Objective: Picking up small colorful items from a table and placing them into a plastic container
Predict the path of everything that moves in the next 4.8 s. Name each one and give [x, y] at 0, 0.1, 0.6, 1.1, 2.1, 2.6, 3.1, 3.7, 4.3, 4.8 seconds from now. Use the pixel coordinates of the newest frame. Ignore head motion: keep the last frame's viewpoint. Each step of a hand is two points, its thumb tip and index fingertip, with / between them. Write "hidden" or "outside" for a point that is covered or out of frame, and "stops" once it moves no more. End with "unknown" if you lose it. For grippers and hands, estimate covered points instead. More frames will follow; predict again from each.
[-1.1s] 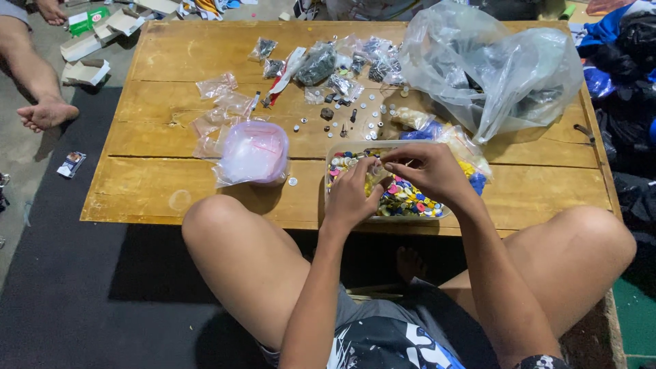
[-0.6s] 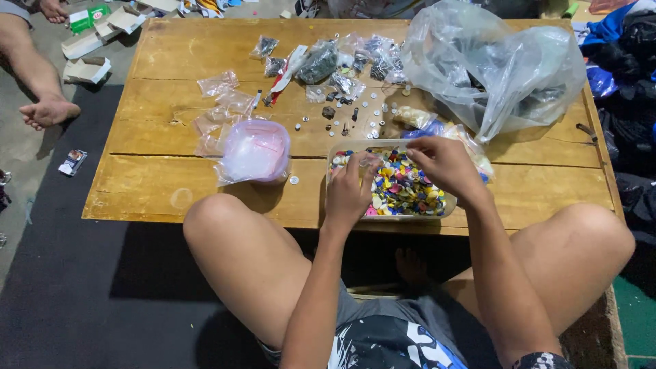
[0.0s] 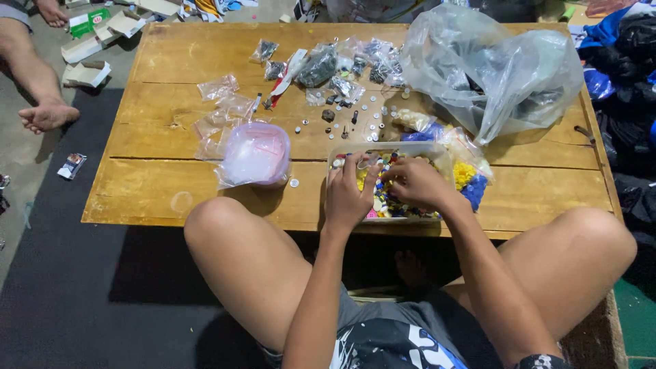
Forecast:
small clear plastic bag of yellow buttons: [365, 167] [365, 168] [366, 167] [376, 176] stops
left hand: [378, 169]/[367, 158] [379, 167]/[367, 157] [378, 169]/[367, 160] [389, 181]/[378, 166] [385, 173]/[376, 165] [385, 174]/[376, 163] [387, 193]/[380, 169] [386, 179]/[380, 167] stops
right hand: [391, 184]/[384, 184] [391, 187]/[384, 183] [396, 183]/[389, 178] [403, 170]/[398, 158] [417, 171]/[409, 167] [401, 177]/[395, 173] [398, 172]/[391, 161] [404, 177]/[408, 166] [403, 174]/[402, 169] [405, 171]/[402, 166]

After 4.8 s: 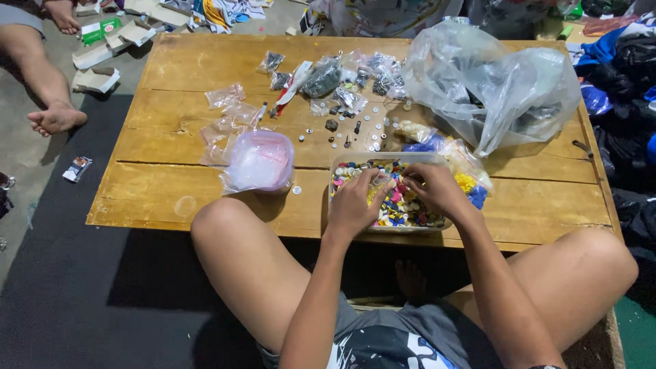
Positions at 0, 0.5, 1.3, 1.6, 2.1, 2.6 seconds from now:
right hand: [407, 180]/[403, 175] [399, 179]/[392, 172] [405, 159]/[399, 147] [404, 156]/[403, 151] [400, 157]/[402, 153] [426, 158]/[418, 159]

